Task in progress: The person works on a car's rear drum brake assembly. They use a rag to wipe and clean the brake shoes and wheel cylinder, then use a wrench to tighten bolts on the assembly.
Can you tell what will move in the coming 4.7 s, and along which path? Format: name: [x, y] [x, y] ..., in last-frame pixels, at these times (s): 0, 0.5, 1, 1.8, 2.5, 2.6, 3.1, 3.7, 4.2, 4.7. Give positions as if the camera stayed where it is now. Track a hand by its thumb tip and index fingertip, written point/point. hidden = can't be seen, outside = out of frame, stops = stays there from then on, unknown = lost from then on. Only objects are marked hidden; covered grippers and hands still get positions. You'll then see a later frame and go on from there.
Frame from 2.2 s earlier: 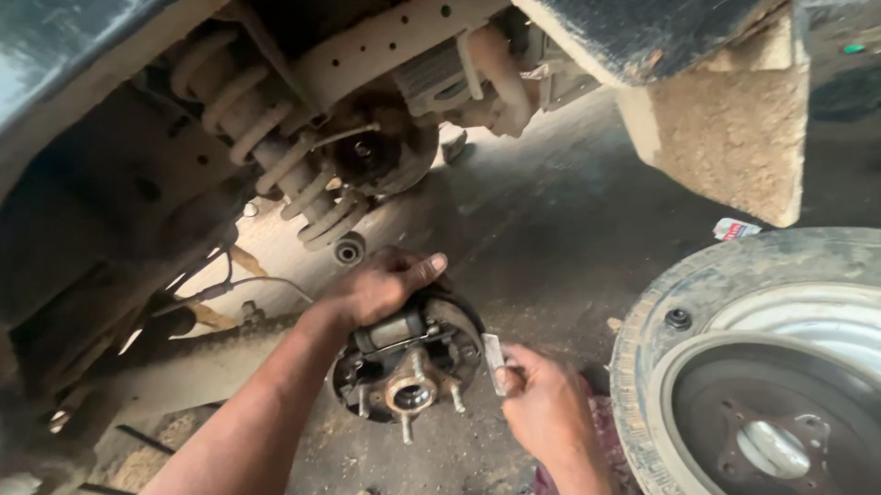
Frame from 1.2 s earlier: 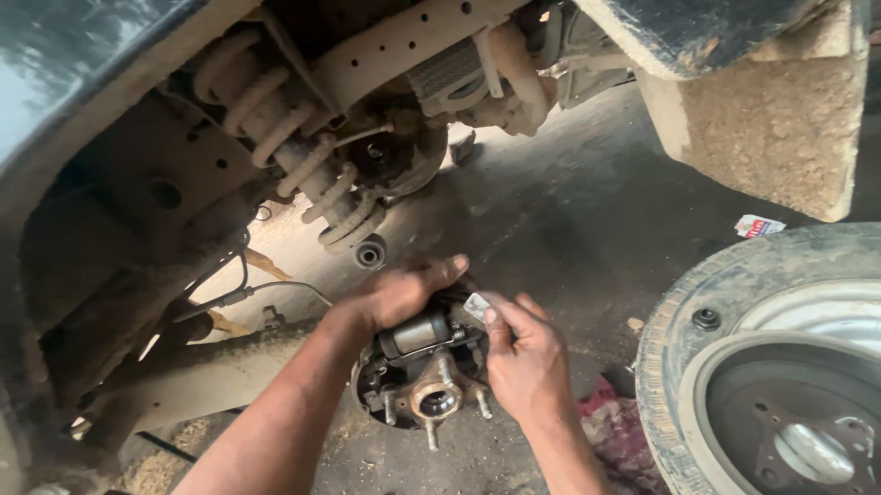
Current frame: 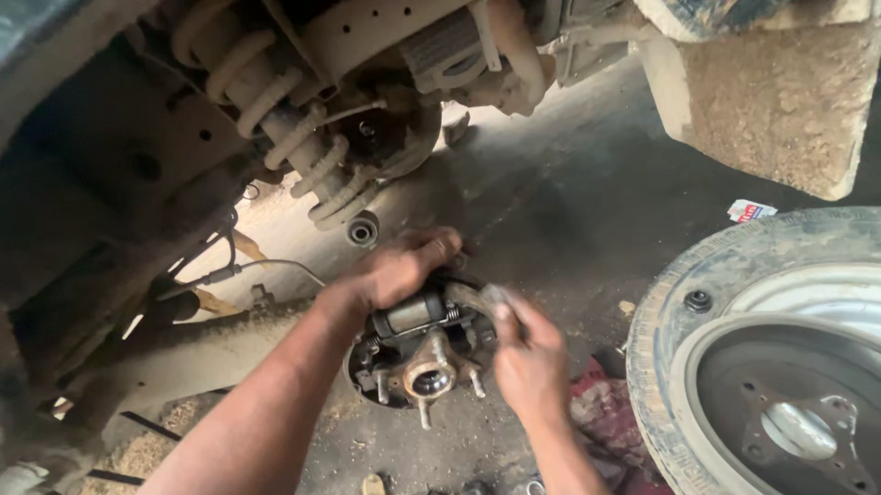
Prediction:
small folded piece of sandpaper: [496, 298] [506, 308] [477, 285] [467, 286] [466, 293] [501, 309] [500, 309] [506, 331] [496, 307] [507, 337]
left hand: [452, 242]/[454, 237] [451, 237]/[458, 237] [452, 235]/[462, 240] [453, 232]/[465, 232] [445, 238]/[466, 239] [445, 240]/[462, 233] [442, 241]/[465, 238] [435, 249]/[453, 247] [431, 234]/[455, 235] [429, 239]/[455, 237]
right hand: [500, 309]/[498, 291] [510, 313]/[506, 294] [492, 302]/[488, 282] [478, 299]/[468, 287] [487, 305]/[478, 288] [508, 308]/[507, 289] [505, 311]/[502, 300] [506, 335]/[508, 323] [499, 322]/[496, 312] [508, 338]/[503, 329]

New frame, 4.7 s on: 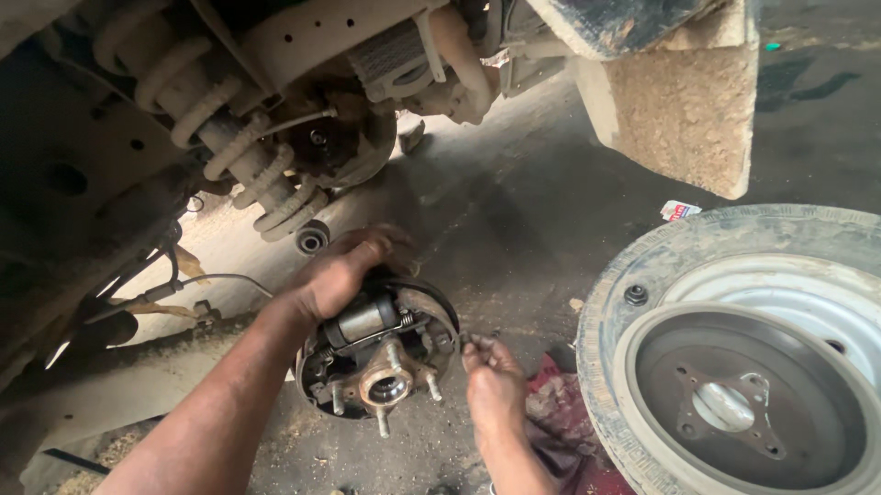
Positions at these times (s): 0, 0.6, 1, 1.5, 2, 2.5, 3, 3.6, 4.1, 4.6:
small folded piece of sandpaper: [465, 344] [447, 302] [466, 328] [449, 308] [463, 324] [466, 344] [462, 353] [472, 340] [455, 338] [419, 372]
left hand: [381, 251]/[408, 248] [392, 251]/[416, 254] [398, 263]/[417, 269] [398, 267]/[417, 265] [420, 293]/[433, 292] [457, 325]/[459, 310] [457, 333]/[464, 320] [458, 318]/[464, 307] [446, 310]/[443, 303] [413, 340]/[409, 335]
right hand: [466, 345]/[461, 337] [453, 318]/[452, 310] [461, 325]/[459, 322] [448, 316]/[447, 314] [460, 329]/[460, 318] [464, 340]/[459, 344] [460, 346]/[458, 350] [465, 329]/[461, 338] [452, 332]/[453, 346] [406, 363]/[407, 377]

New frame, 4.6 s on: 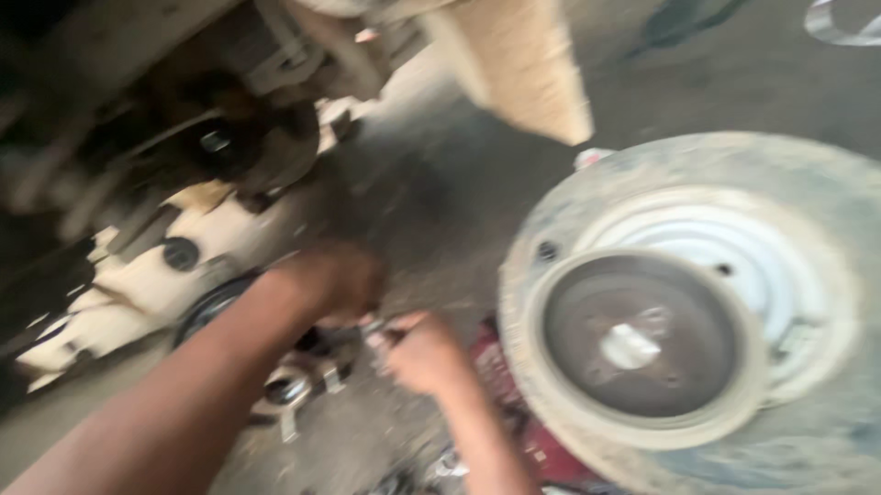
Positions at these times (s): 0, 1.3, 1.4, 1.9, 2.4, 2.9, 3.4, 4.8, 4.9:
small folded piece of sandpaper: [377, 341] [377, 284] [373, 283] [366, 275] [372, 275] [442, 292] [419, 329] [435, 305] [417, 347]
left hand: [362, 312]/[361, 307] [364, 269]/[354, 274] [369, 273]/[365, 273] [363, 279]/[362, 268] [356, 279]/[367, 262] [353, 223]/[359, 228] [365, 227]/[356, 242] [357, 199]/[351, 218] [363, 196]/[347, 211]
right hand: [364, 334]/[370, 347] [388, 296]/[383, 307] [390, 290]/[390, 299] [382, 285]/[385, 286] [385, 287]/[387, 291] [452, 296]/[445, 298] [425, 336]/[422, 330] [437, 312]/[430, 312] [421, 337]/[414, 321]

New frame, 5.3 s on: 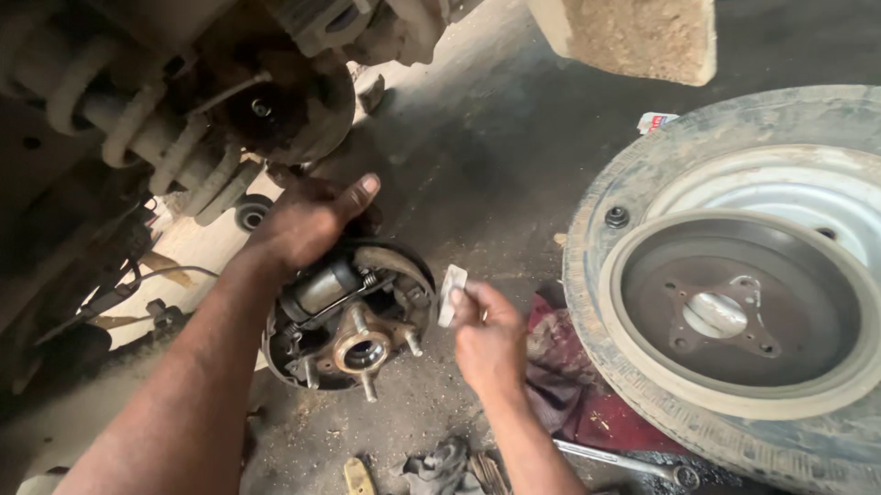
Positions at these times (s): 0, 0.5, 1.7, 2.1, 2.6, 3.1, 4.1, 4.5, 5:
small folded piece of sandpaper: [452, 294] [457, 307] [459, 302] [442, 347] [458, 322] [456, 322] [456, 306] [454, 300] [399, 269]
left hand: [380, 184]/[374, 220] [393, 185]/[375, 221] [382, 177]/[370, 207] [378, 178]/[365, 203] [401, 193]/[374, 214] [386, 190]/[368, 221] [378, 171]/[360, 203] [369, 160]/[343, 197] [348, 155]/[377, 209]
right hand: [460, 310]/[451, 304] [461, 302]/[451, 298] [464, 308]/[456, 309] [449, 326]/[444, 322] [462, 308]/[458, 307] [461, 317]/[450, 326] [460, 291]/[460, 269] [459, 307]/[461, 293] [412, 303]/[398, 264]

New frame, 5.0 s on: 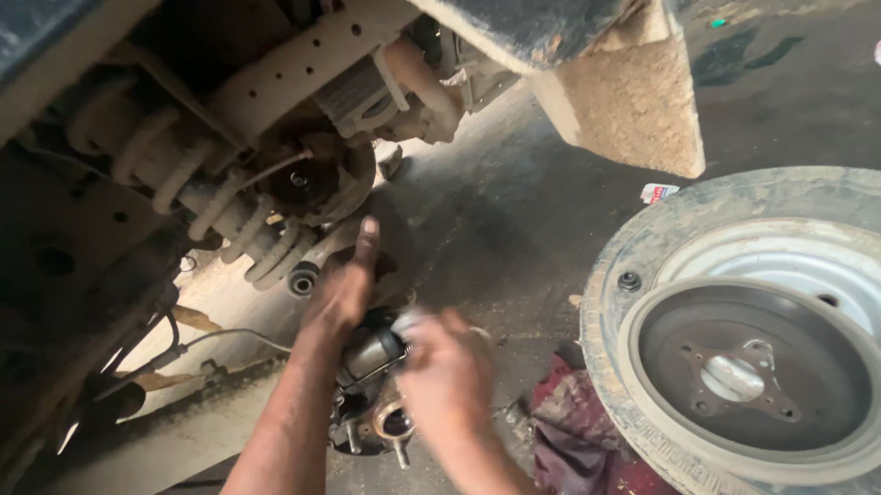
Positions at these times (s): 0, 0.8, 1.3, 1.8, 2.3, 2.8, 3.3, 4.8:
small folded piece of sandpaper: [409, 322] [410, 311] [407, 309] [398, 313] [393, 329] [446, 309] [405, 314] [450, 405]
left hand: [367, 219]/[387, 265] [352, 227]/[380, 257] [350, 223]/[384, 257] [350, 224]/[387, 258] [390, 244]/[384, 270] [375, 236]/[372, 262] [383, 231]/[385, 257] [345, 235]/[345, 272]
right hand: [422, 354]/[409, 317] [431, 324]/[412, 298] [433, 318]/[412, 305] [423, 318]/[406, 305] [420, 331]/[403, 324] [455, 324]/[440, 306] [418, 314]/[406, 298] [458, 382]/[447, 386]

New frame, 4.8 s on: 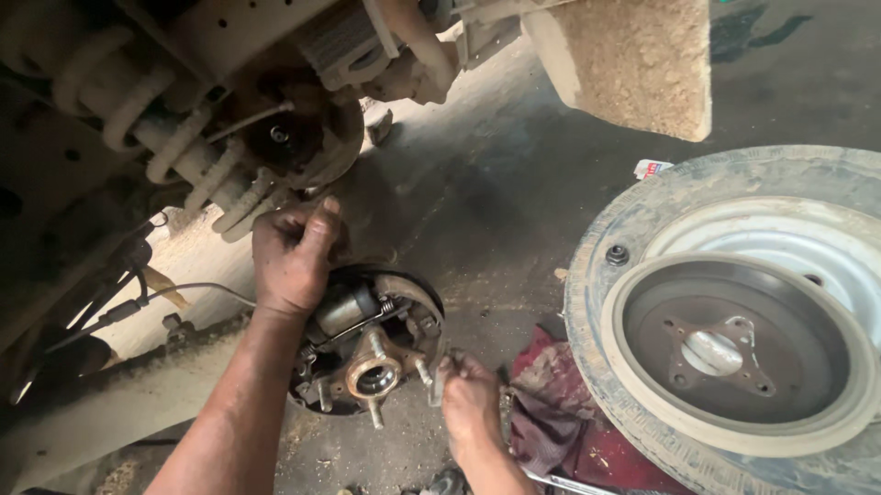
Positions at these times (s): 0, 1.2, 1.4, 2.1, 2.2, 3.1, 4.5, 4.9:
small folded piece of sandpaper: [440, 381] [443, 363] [457, 312] [453, 307] [443, 288] [450, 351] [515, 394] [467, 478]
left hand: [332, 199]/[332, 239] [331, 192]/[331, 232] [327, 192]/[329, 229] [349, 195]/[350, 221] [362, 197]/[355, 212] [372, 201]/[363, 225] [372, 205]/[365, 228] [372, 199]/[366, 217]
right hand: [450, 358]/[438, 362] [449, 345]/[440, 353] [460, 320]/[450, 332] [444, 305]/[434, 305] [456, 290]/[447, 283] [455, 359]/[463, 340] [541, 433]/[531, 423] outside/[486, 474]

